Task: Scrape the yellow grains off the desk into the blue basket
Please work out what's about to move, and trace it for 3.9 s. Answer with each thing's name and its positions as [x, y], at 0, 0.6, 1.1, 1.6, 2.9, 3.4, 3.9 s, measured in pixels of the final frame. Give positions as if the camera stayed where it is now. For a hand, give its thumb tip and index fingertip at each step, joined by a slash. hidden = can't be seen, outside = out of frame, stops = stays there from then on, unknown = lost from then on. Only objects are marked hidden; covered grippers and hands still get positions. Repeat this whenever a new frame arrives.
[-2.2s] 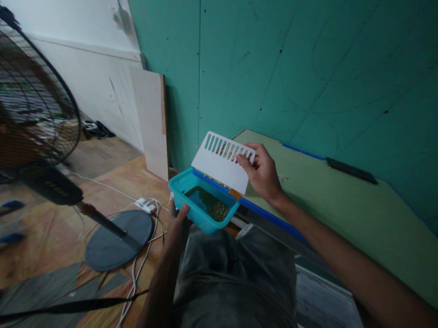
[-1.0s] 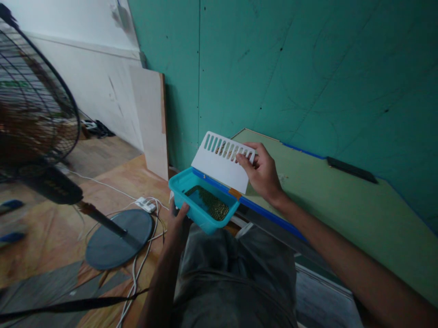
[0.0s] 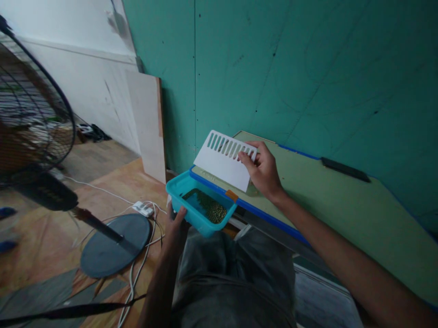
white slotted scraper: [224, 160] [234, 157] [254, 147] [248, 152] [235, 158] [231, 159] [228, 163]
pile of yellow and white grains: hidden hidden [237, 166] [234, 168] [233, 179] [231, 180] [226, 183]
right hand: [238, 153]/[243, 147] [247, 151]/[250, 145] [269, 142]/[273, 140] [262, 146]/[265, 143] [248, 149]/[250, 145] [245, 152]/[247, 148] [241, 155]/[246, 151]

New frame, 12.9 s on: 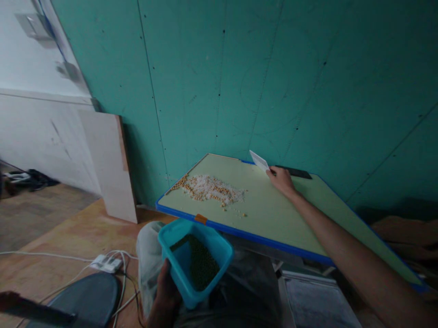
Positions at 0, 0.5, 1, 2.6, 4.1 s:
blue plastic basket: [195, 260] [197, 260] [201, 258] [204, 256] [199, 258]
white slotted scraper: [259, 162] [251, 163] [254, 163] [225, 161] [215, 168]
left hand: [175, 258]/[179, 254] [177, 259]/[182, 253] [177, 259]/[183, 253] [177, 257]/[191, 245] [177, 258]/[185, 251]
right hand: [268, 171]/[265, 172] [262, 172]/[258, 171] [264, 171]/[263, 175] [234, 167]/[235, 170] [223, 165]/[224, 165]

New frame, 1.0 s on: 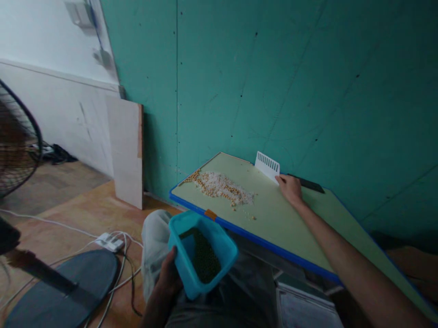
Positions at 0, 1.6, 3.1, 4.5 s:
white slotted scraper: [267, 168] [237, 162] [228, 167] [211, 158]
left hand: [180, 250]/[186, 244] [181, 248]/[194, 238] [180, 248]/[189, 243] [181, 248]/[199, 239]
right hand: [276, 177]/[274, 181] [245, 169]/[246, 172] [236, 165]/[237, 166] [221, 154]/[227, 146]

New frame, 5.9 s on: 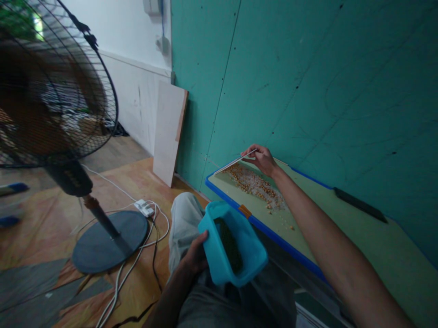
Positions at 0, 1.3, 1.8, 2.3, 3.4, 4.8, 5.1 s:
white slotted scraper: [233, 163] [254, 166] [258, 167] [254, 155] [258, 162] [329, 174] [305, 173]
right hand: [249, 155]/[250, 152] [267, 157]/[266, 156] [270, 158]/[269, 156] [269, 154]/[270, 149] [276, 158]/[275, 156] [337, 172]/[347, 176] [314, 173]/[319, 172]

